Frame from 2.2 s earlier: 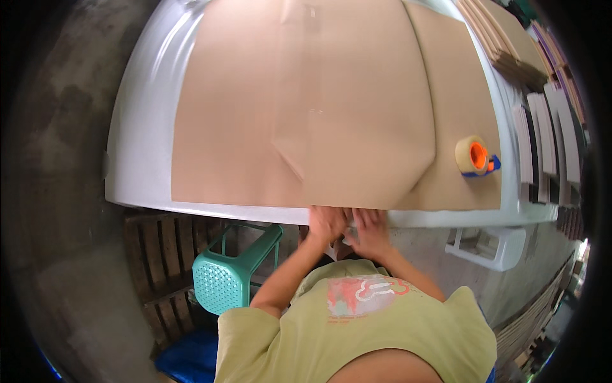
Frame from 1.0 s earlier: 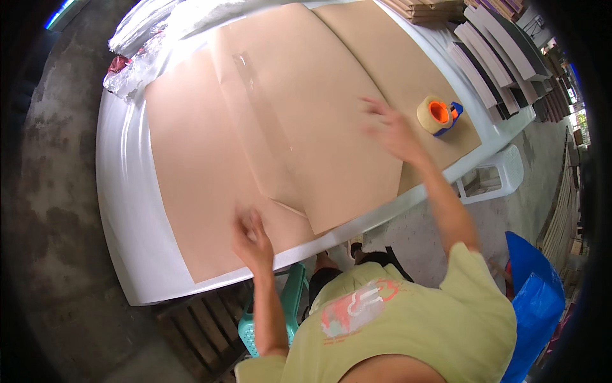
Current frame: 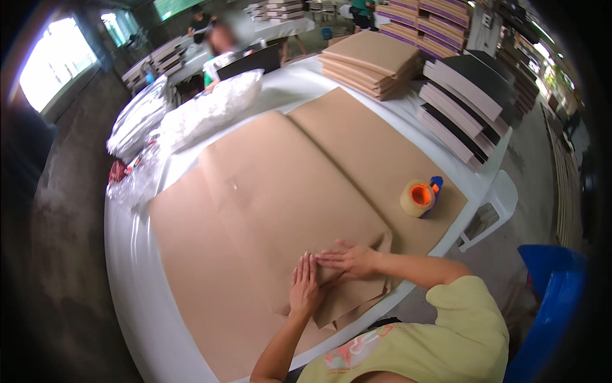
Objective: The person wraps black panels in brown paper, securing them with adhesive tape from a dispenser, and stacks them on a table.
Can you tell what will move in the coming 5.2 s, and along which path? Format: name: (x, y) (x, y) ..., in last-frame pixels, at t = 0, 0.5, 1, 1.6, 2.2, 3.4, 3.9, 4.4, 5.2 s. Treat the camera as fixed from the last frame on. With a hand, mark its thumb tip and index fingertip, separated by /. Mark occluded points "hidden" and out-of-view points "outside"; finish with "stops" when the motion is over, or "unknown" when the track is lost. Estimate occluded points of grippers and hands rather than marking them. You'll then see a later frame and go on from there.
brown paper-wrapped package: (292, 206) (300, 202) (301, 203) (291, 203) (299, 202) (284, 208) (288, 195) (278, 212) (271, 225)
blue and orange tape dispenser: (421, 196) (421, 196) (421, 196) (421, 196) (421, 196) (421, 196) (421, 196) (411, 194) (319, 227)
left hand: (333, 282)/(312, 256) (326, 289)/(312, 262) (323, 286)/(313, 260) (280, 316)/(276, 292) (291, 289)/(277, 276) (321, 266)/(298, 260) (295, 268)/(273, 273) (295, 264)/(271, 274) (288, 268)/(279, 257)
right hand: (346, 279)/(325, 263) (378, 252)/(355, 239) (381, 269)/(358, 263) (362, 254)/(355, 249) (350, 253)/(353, 245) (352, 232)/(358, 205) (461, 166)/(473, 149) (426, 198)/(425, 190) (349, 215)/(316, 203)

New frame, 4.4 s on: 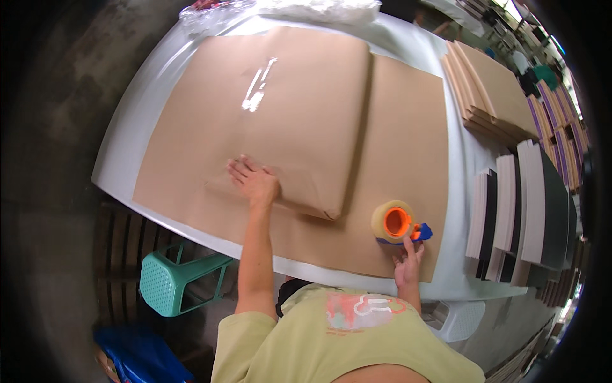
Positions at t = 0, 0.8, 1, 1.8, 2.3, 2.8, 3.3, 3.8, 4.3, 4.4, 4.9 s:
brown paper-wrapped package: (292, 120) (282, 121) (279, 119) (289, 121) (282, 126) (281, 127) (287, 124) (278, 124) (293, 128) (289, 125) (287, 119)
blue and orange tape dispenser: (400, 224) (264, 145) (227, 151) (243, 158) (262, 179) (251, 170) (250, 169) (254, 169) (337, 185) (341, 186) (428, 205)
left hand: (264, 169)/(240, 159) (245, 163)/(255, 151) (214, 161)/(248, 155) (237, 154)/(244, 150) (227, 158)/(229, 158) (233, 159)/(214, 156) (242, 164)/(204, 159) (257, 173)/(239, 151) (254, 171)/(245, 156) (252, 171)/(243, 156) (218, 165)/(187, 156)
right hand: (406, 242)/(417, 237) (314, 167)/(298, 128) (265, 164)/(242, 149) (269, 172)/(251, 159) (304, 194)/(282, 179) (283, 176)/(267, 166) (280, 178)/(269, 169) (276, 177)/(267, 170) (356, 193)/(353, 185) (355, 190)/(354, 184) (438, 191)/(427, 185)

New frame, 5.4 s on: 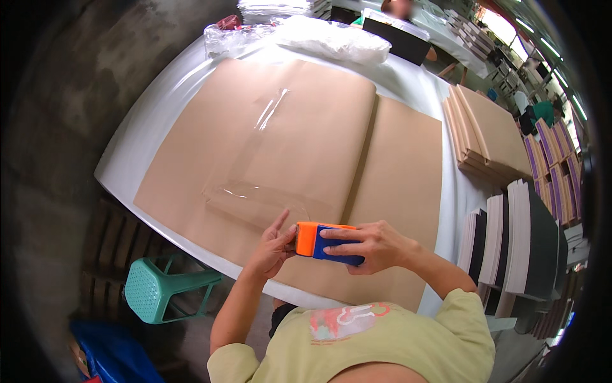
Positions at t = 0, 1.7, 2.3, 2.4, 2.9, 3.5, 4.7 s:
brown paper-wrapped package: (295, 148) (297, 159) (298, 153) (300, 152) (292, 157) (252, 162) (279, 166)
blue and orange tape dispenser: (330, 243) (340, 207) (419, 258) (417, 260) stops
left hand: (288, 225)/(284, 212) (229, 170)/(189, 163) (222, 163)/(194, 152) (229, 160)/(201, 149) (251, 119)/(236, 103) (192, 153)/(192, 138) (209, 181)/(203, 147)
right hand: (353, 262)/(332, 253) (337, 208)/(339, 202) (434, 251)/(431, 243) (436, 256)/(441, 253) (244, 236)/(262, 239) (293, 140)/(317, 140) (320, 238)/(348, 211)

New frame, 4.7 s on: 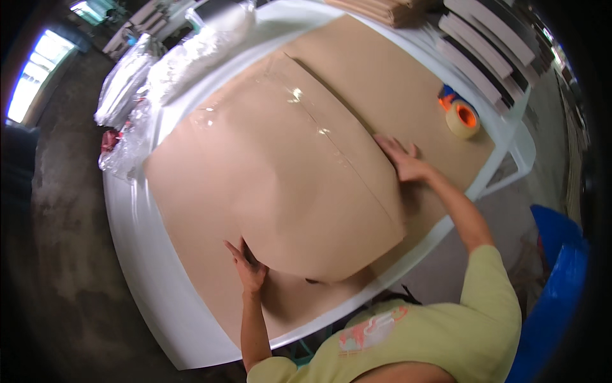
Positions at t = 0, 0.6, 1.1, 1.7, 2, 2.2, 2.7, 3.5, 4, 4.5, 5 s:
brown paper-wrapped package: (301, 172) (296, 179) (295, 168) (291, 186) (285, 186) (285, 186) (285, 186) (292, 168) (288, 181) (291, 160) (291, 161)
left hand: (266, 255)/(226, 241) (315, 256)/(289, 250) (259, 232)/(237, 247) (277, 249)/(249, 265) (274, 291)/(245, 284) outside outside (263, 231)/(275, 237) (311, 283)/(314, 279) (284, 175)/(268, 156) (295, 252)/(278, 223)
right hand: (391, 178)/(383, 138) (378, 232)/(376, 206) (375, 153)/(390, 146) (382, 210)/(389, 184) (403, 200)/(418, 176) (393, 183)/(401, 148) (402, 188)/(409, 152) (250, 220)/(238, 210) (306, 278)/(287, 269) (293, 181)/(281, 158) (342, 216)/(317, 193)

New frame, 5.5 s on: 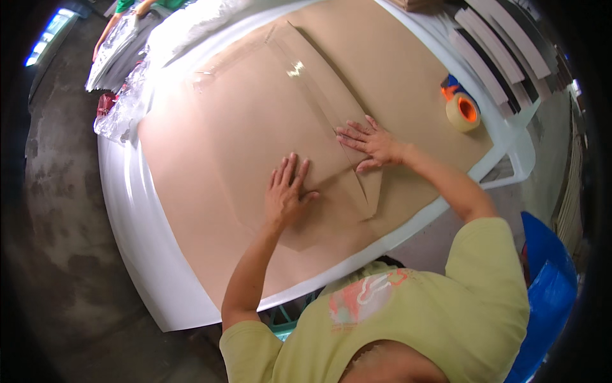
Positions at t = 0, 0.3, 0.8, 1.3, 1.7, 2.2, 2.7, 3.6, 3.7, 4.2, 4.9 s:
brown paper-wrapped package: (285, 129) (283, 126) (283, 126) (279, 122) (280, 118) (284, 121) (280, 129) (272, 117) (270, 121) (275, 113) (268, 98)
left hand: (316, 194)/(305, 161) (303, 188)/(297, 160) (277, 199)/(274, 174) (293, 185)/(292, 160) (307, 181)/(305, 157) (307, 180)/(304, 156) (269, 200)/(272, 175) (272, 191)/(262, 187) (287, 188)/(266, 175) (303, 162)/(281, 151) (270, 160)/(249, 166)
right hand: (361, 169)/(340, 139) (368, 160)/(344, 142) (326, 172)/(303, 155) (330, 169)/(306, 152) (376, 150)/(348, 145) (387, 180)/(360, 162) (360, 163)/(341, 156) (357, 150)/(355, 143) (355, 149)/(354, 141) (327, 172)/(321, 149) (474, 108)/(488, 91)

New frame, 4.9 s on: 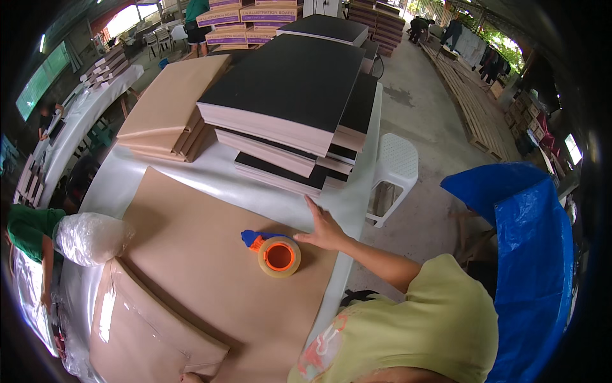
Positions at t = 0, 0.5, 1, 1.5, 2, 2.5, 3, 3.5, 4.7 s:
brown paper-wrapped package: (148, 335) (158, 334) (143, 346) (137, 345) (141, 359) (139, 357) (146, 351) (141, 344) (147, 361)
blue and orange tape dispenser: (274, 254) (279, 247) (135, 380) outside (158, 378) (157, 377) (161, 369) (195, 242) (205, 282)
left hand: (183, 374)/outside (183, 367)/(178, 381) (161, 366)/(154, 361) outside/(155, 367) (154, 374)/(144, 380) outside (162, 376)/(151, 372) (162, 374)/(148, 373) outside
right hand: (295, 237)/(302, 199) (288, 236)/(280, 221) (145, 358)/(126, 357) (166, 381)/(152, 382) (175, 361)/(159, 369) (167, 367)/(159, 367) (169, 360)/(162, 360) (189, 256)/(189, 247) (166, 302)/(160, 291)

